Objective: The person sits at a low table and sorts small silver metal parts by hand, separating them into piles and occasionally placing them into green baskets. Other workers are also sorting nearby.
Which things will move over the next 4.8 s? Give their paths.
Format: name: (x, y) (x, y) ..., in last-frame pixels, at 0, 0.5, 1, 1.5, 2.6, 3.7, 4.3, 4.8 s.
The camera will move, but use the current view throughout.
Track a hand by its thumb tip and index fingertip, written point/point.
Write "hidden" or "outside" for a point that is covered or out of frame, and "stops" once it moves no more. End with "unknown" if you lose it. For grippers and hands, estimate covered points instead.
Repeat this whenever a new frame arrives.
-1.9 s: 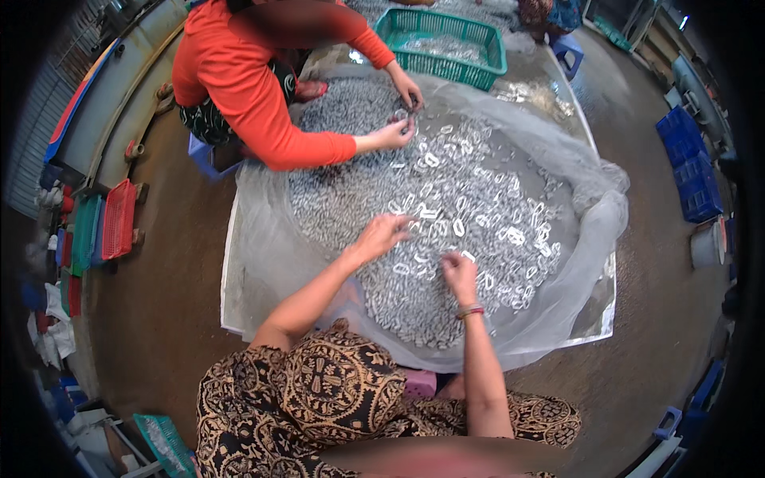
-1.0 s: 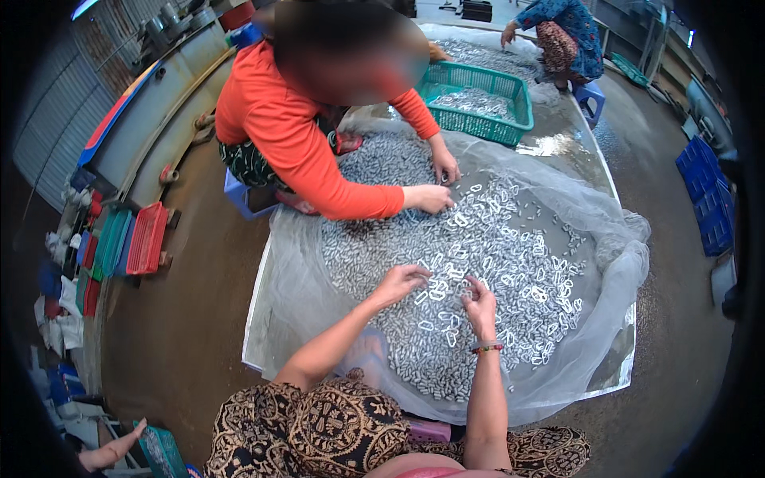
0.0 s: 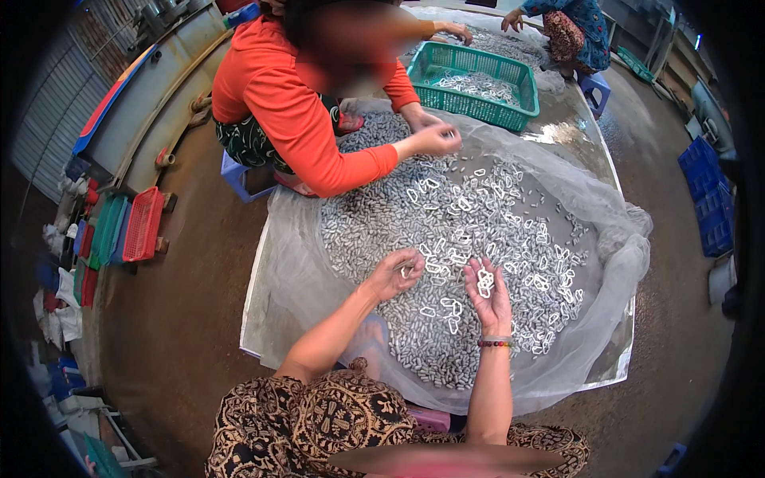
bunch of silver metal loops: (485, 283) (498, 288) (487, 298) hidden hidden (504, 289) (488, 289) (477, 289)
small bunch of silver metal loops: (406, 271) (422, 271) (436, 271) (396, 259) hidden (383, 259) (400, 255) (413, 252)
left hand: (413, 252)/(415, 262) (428, 294)/(430, 291) (449, 281)/(447, 274) (416, 246)/(416, 257) (419, 246)/(412, 246) (398, 246)/(400, 252) (404, 274)/(400, 278) (429, 238)/(432, 244)
right hand: (495, 268)/(482, 261) (505, 276)/(500, 269) (505, 280)/(479, 271) (452, 320)/(467, 304) (456, 280)/(467, 282) (507, 271)/(493, 274) (487, 282)/(493, 275) (471, 293)/(474, 276)

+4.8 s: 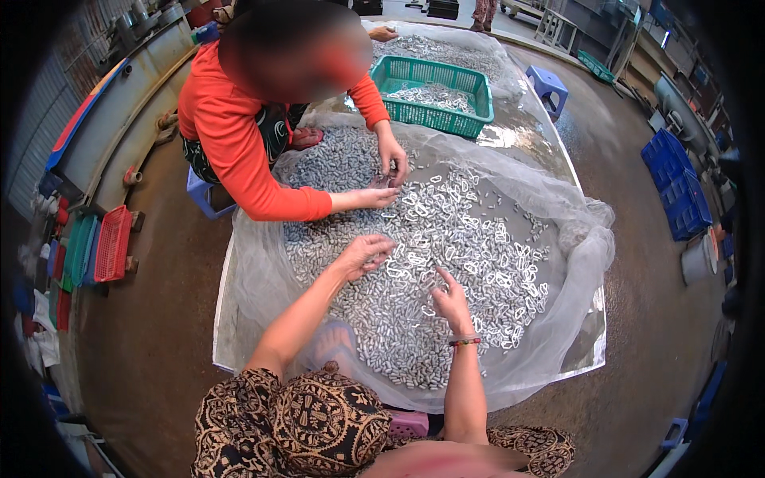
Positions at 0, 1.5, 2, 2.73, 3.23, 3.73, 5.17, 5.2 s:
bunch of silver metal loops: (440, 290) (447, 288) (446, 290) (453, 293) (464, 293) (472, 293) hidden hidden
small bunch of silver metal loops: (373, 258) hidden (392, 284) hidden hidden hidden (377, 274) (376, 272)
left hand: (388, 244)/(391, 249) (401, 273)/(393, 270) (403, 273)/(412, 271) (414, 297)/(417, 292) (404, 270)/(397, 271) (405, 317)/(407, 306) (390, 282)/(381, 280) (389, 280)/(378, 279)
right hand: (434, 295)/(435, 278) (445, 281)/(444, 281) (449, 275)/(446, 280) (455, 281)/(458, 267) (418, 314)/(427, 303) (467, 283)/(472, 275) (416, 295)/(423, 301) (421, 293)/(427, 297)

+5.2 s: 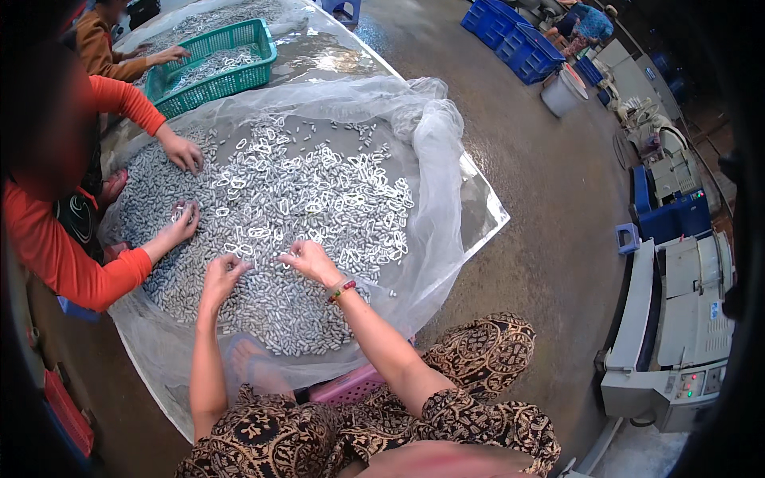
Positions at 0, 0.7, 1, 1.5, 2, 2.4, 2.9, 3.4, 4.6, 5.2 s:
left hand: (247, 266)/(239, 271) (296, 297)/(297, 276) (276, 257)/(282, 248) (237, 264)/(239, 251) (294, 308)/(298, 292) (242, 233)/(246, 216) (273, 264)/(274, 255) (251, 267)/(254, 253) (239, 240)/(235, 236) (251, 264)/(252, 253)
right hand: (283, 257)/(293, 257) (305, 226)/(304, 225) (317, 248)/(321, 222) (297, 268)/(298, 253) (311, 216)/(308, 223) (313, 219)/(307, 217) (306, 257)/(309, 251) (289, 238)/(296, 242) (314, 232)/(314, 226) (318, 258)/(325, 253)

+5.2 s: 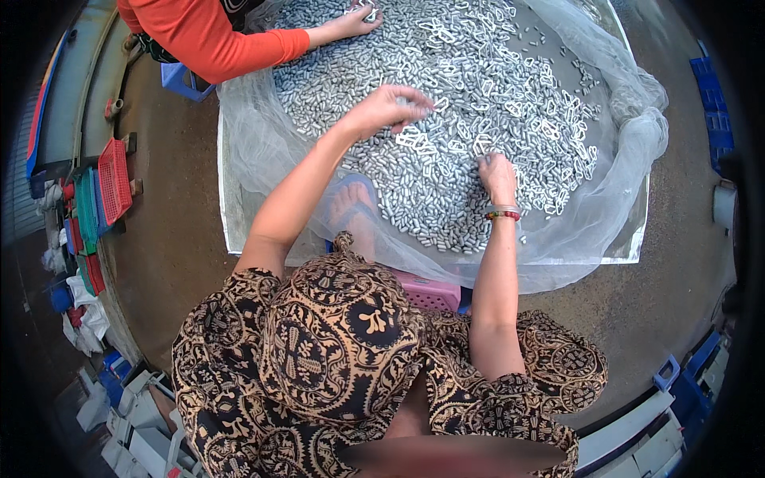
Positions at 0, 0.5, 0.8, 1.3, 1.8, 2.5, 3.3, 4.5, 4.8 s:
bunch of silver metal loops: hidden hidden (477, 152) (489, 144) (432, 148) (494, 137) (470, 119) (451, 141) (446, 146)
small bunch of silver metal loops: (406, 105) (396, 97) (362, 99) (398, 116) (437, 137) hidden hidden hidden hidden
left hand: (423, 121)/(428, 111) (411, 96)/(420, 94) (357, 72)/(377, 71) (392, 133)/(395, 124) (445, 149)/(452, 135) (405, 134)/(410, 126) (423, 118)/(425, 93) (449, 139)/(450, 119) (443, 107)/(447, 102)
right hand: (479, 159)/(487, 159) (447, 161)/(451, 162) (479, 128)/(472, 132) (507, 124)/(484, 118) (454, 120)/(425, 114) (512, 130)/(502, 117) (480, 106)/(467, 98) (448, 157)/(464, 137) (444, 134)/(441, 125)

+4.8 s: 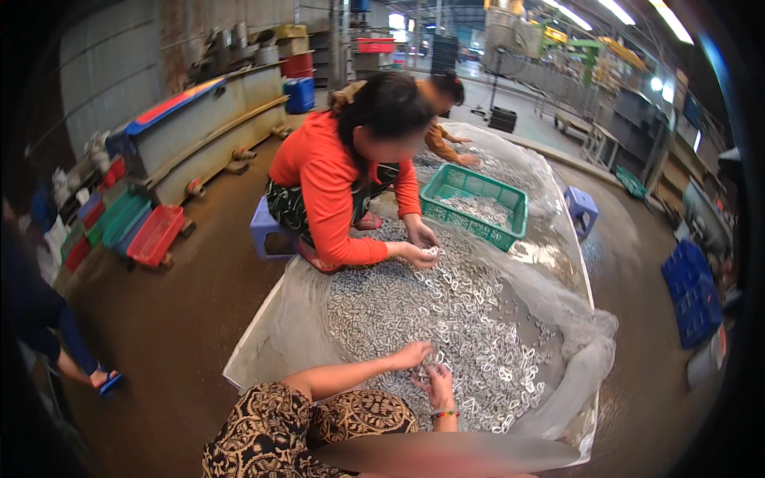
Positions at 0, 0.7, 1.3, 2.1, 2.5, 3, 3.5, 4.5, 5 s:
bunch of silver metal loops: (426, 378) (431, 352) (446, 365) (444, 363) (455, 358) (458, 372) (472, 371) hidden hidden
left hand: (432, 350)/(436, 348) (423, 327)/(426, 327) (407, 377)/(405, 362) (392, 352)/(380, 349) (396, 349)/(392, 345) (386, 393)/(389, 382) (399, 355)/(406, 348) (384, 357)/(384, 352) (374, 361)/(379, 358)
right hand: (427, 369)/(427, 363) (427, 353)/(438, 345) (451, 358)/(449, 354) (444, 359)/(444, 354) (458, 352)/(456, 347) (464, 359)/(462, 355) (481, 358)/(476, 352) (418, 409)/(423, 410) (450, 365)/(449, 362)

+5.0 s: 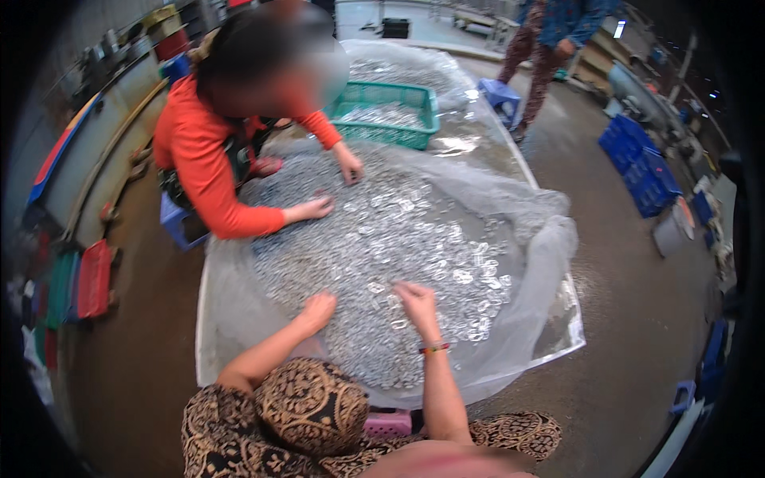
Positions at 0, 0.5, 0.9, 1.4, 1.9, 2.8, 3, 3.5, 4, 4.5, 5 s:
bunch of silver metal loops: hidden (431, 287) (414, 305) (411, 307) (408, 309) (407, 300) (413, 147) hidden hidden hidden hidden
left hand: (324, 308)/(327, 302) (346, 288)/(351, 278) (371, 331)/(371, 320) (344, 268)/(349, 265) (369, 296)/(369, 293) (362, 262)/(359, 259) (323, 274)/(319, 273) (344, 299)/(347, 281) (355, 285)/(359, 277) (363, 291)/(367, 285) (352, 300)/(354, 291)
right hand: (397, 288)/(395, 285) (441, 277)/(432, 275) (404, 294)/(404, 282) (404, 320)/(404, 310) (409, 293)/(405, 297) (416, 281)/(405, 283) (441, 140)/(417, 143) (380, 307)/(391, 287) (402, 304)/(399, 303) (424, 298)/(423, 290) (402, 326)/(406, 320)

